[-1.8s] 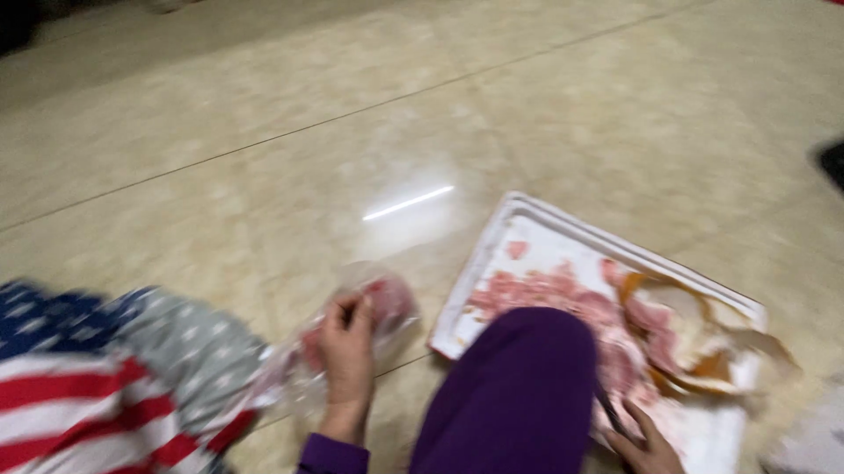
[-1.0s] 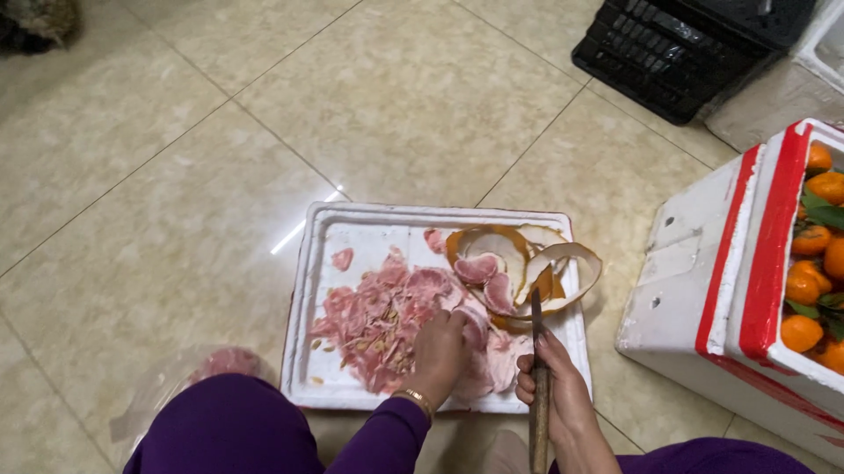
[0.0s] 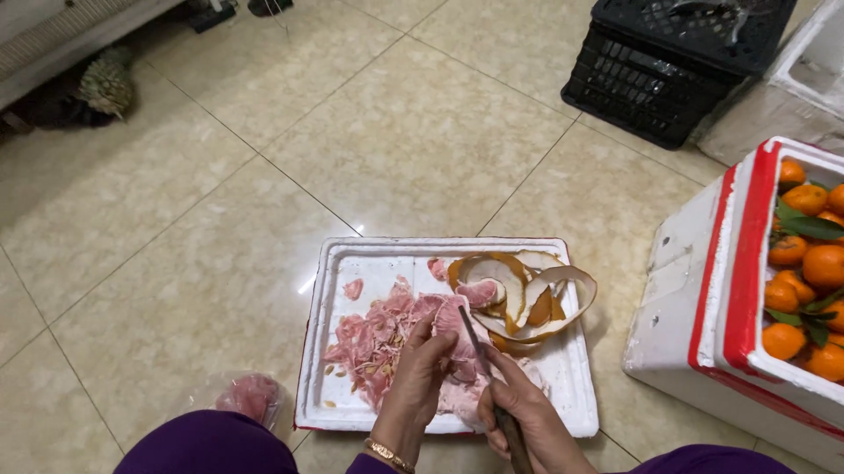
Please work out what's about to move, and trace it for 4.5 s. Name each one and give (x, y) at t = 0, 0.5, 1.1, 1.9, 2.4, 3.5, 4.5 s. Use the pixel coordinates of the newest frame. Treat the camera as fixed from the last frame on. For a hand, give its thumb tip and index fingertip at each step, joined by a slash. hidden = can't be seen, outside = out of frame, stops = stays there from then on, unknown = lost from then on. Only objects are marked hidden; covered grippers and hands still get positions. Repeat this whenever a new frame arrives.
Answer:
dark-bladed knife with wooden handle: (494, 388) outside hidden outside outside (421, 416) outside
pink pomelo segment: (452, 327) (462, 362) (435, 391) (411, 410) (414, 424) (368, 387) (398, 379)
left hand: (457, 335)/(451, 312) (447, 350)/(460, 360) (434, 362)/(420, 395) (390, 374)/(394, 385) (409, 399)/(409, 385) (319, 370)/(353, 370) (357, 370)/(370, 370)
right hand: (495, 379)/(480, 344) (506, 467)/(489, 403) outside/(450, 424) (420, 465)/(422, 375) (441, 439)/(422, 401) (491, 367)/(498, 352) (406, 384)/(403, 381)

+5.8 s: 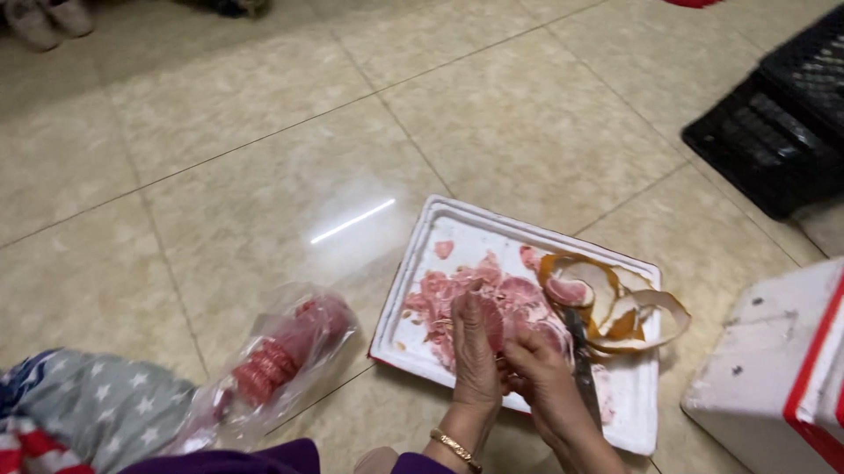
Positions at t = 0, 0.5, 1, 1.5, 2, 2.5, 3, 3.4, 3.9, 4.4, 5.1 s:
pink pomelo segment: (488, 324) (520, 338) (501, 328) (523, 320) (533, 324) (537, 325) (541, 326) (545, 328) (547, 336) stops
left hand: (468, 302)/(481, 282) (507, 300)/(524, 303) (495, 301)/(498, 288) (512, 313)/(495, 302) (532, 320)/(518, 300) (536, 325)/(521, 304) (545, 327)/(529, 307) (548, 329)/(532, 309) (538, 328)/(554, 314) (575, 352)/(561, 317) (571, 349)/(557, 316)
right hand: (505, 346)/(501, 343) (543, 336)/(554, 340) (536, 339)/(538, 334) (544, 319)/(547, 315) (559, 317)/(558, 314) (571, 320)/(565, 312) (577, 320)/(571, 314) (580, 322)/(574, 316) (578, 338)/(575, 334) (577, 338)/(572, 332) (572, 331)/(570, 323)

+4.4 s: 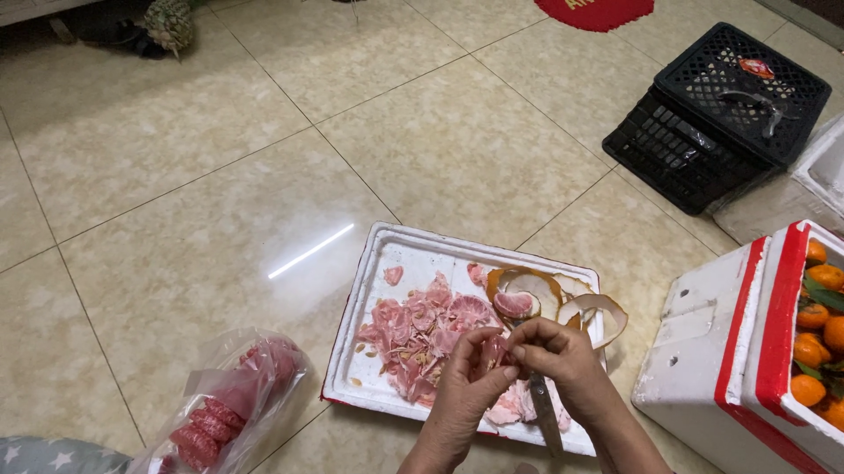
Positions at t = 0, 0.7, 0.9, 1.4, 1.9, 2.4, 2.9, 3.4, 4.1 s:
pink pomelo segment: (492, 355) (492, 356) (492, 359) (482, 353) (486, 349) (485, 353) (477, 356) (453, 358) (469, 364)
left hand: (514, 370)/(500, 336) (511, 366)/(496, 335) (506, 371)/(500, 343) (493, 366)/(482, 328) (488, 373)/(486, 324) (492, 351)/(494, 335) (457, 335)/(473, 325) (432, 333)/(449, 314) (456, 332)/(463, 335)
right hand: (516, 355)/(511, 349) (512, 349)/(509, 341) (524, 340)/(518, 339) (496, 358)/(498, 350) (498, 353)/(493, 335) (501, 357)/(499, 359) (498, 352)/(506, 359) (467, 382)/(471, 382) (513, 321)/(515, 327)

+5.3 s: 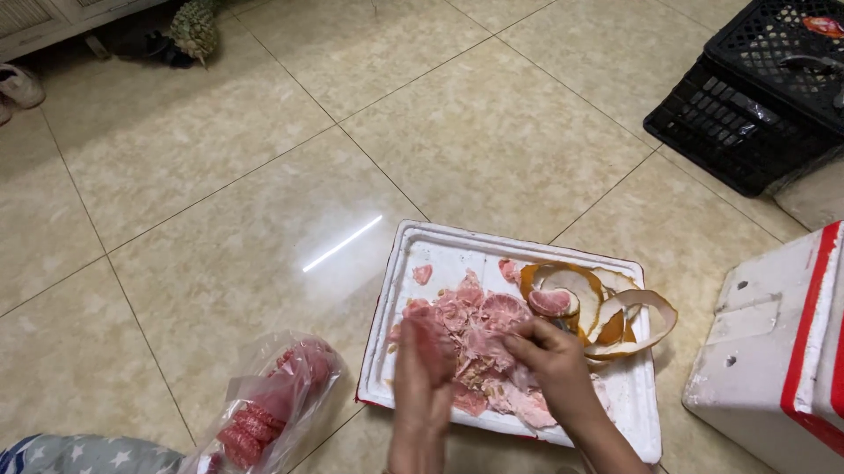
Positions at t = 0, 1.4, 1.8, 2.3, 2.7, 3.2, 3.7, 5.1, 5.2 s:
dark-bladed knife with wooden handle: (577, 363) (577, 363) (577, 363) (577, 363) (577, 363) (577, 363) (577, 363) (582, 386) (582, 386)
pink pomelo segment: (431, 345) (475, 359) (475, 356) (473, 352) (474, 348) (470, 346) (466, 344) (476, 355) (480, 358)
left hand: (407, 324)/(426, 310) (462, 330)/(473, 320) (461, 328)/(471, 317) (458, 329)/(466, 317) (459, 325)/(457, 309) (456, 321)/(464, 303) (449, 319)/(456, 301) (456, 321)/(475, 310) (460, 324)/(482, 311)
right hand: (506, 340)/(504, 345) (488, 348)/(490, 349) (493, 353)/(493, 348) (498, 345)/(499, 337) (493, 343)/(501, 343) (484, 350)/(492, 357) (490, 361)/(492, 357) (584, 420)/(597, 365) (582, 421)/(594, 363)

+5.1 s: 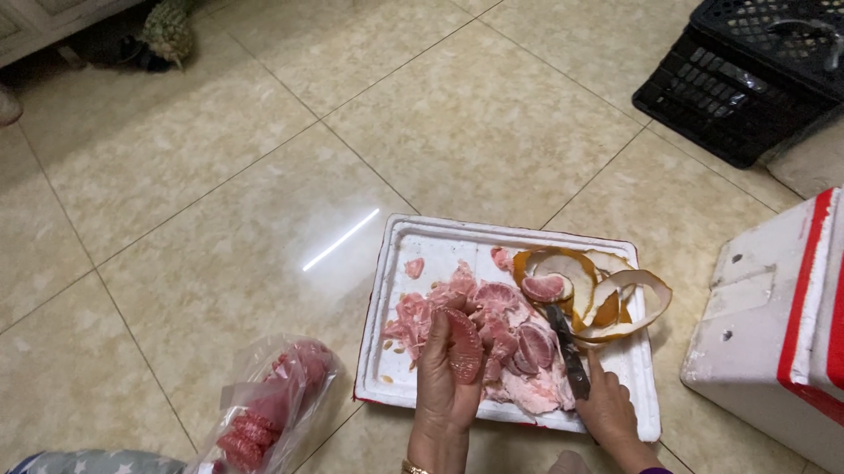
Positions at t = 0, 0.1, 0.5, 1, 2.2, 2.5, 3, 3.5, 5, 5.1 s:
dark-bladed knife with wooden handle: (575, 369) (576, 369) (585, 374) (588, 415) (536, 450) (528, 455) (506, 463) (529, 423) (494, 437) (493, 434)
pink pomelo segment: (463, 346) (468, 349) (457, 349) (455, 345) (463, 357) (474, 359) (499, 363) (507, 362) (486, 350) (486, 348)
left hand: (441, 313)/(461, 302) (445, 316)/(468, 302) (440, 316)/(463, 302) (428, 312)/(459, 320) (448, 316)/(472, 333) (458, 322)/(481, 351) (484, 323)/(509, 356) (489, 326)/(495, 338) (465, 321)/(497, 366) (470, 322)/(500, 361)
right hand: (580, 402)/(591, 347) (578, 403)/(588, 345) (578, 396)/(581, 339) (568, 411)/(570, 354) (547, 470)/(538, 392) (539, 471)/(531, 390) (532, 470)/(514, 397) (562, 440)/(529, 372) (513, 455)/(505, 378) (515, 454)/(505, 379)

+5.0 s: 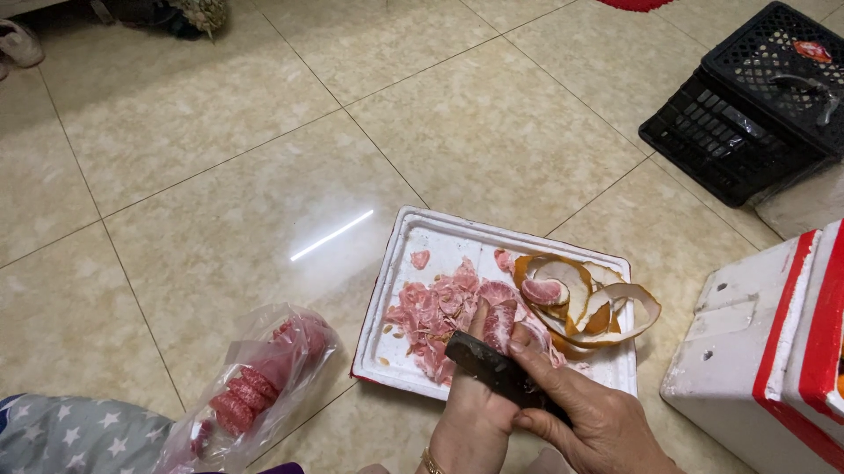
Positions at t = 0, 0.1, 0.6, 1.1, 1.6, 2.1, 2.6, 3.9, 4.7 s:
dark-bladed knife with wooden handle: (521, 386) (520, 384) (552, 352) (533, 378) (519, 376) (510, 369) (607, 365) (515, 367) (523, 383)
pink pomelo segment: (500, 328) (500, 327) (519, 359) (496, 333) (493, 326) (496, 325) (513, 344) (489, 332) (509, 334)
left hand: (483, 301)/(509, 343) (487, 301)/(513, 339) (506, 301)/(530, 317) (474, 293)/(500, 292) (468, 293)/(494, 295) (472, 306)/(492, 298) (500, 306)/(518, 301) (455, 320)/(477, 301) (496, 348)/(507, 317)
right hand: (520, 423)/(521, 350) (521, 423)/(521, 352) (562, 388)/(546, 332) (542, 414)/(541, 327) (514, 410)/(517, 337) (512, 405)/(509, 352) (602, 333)/(591, 302) (518, 401)/(515, 316) (521, 425)/(521, 349)

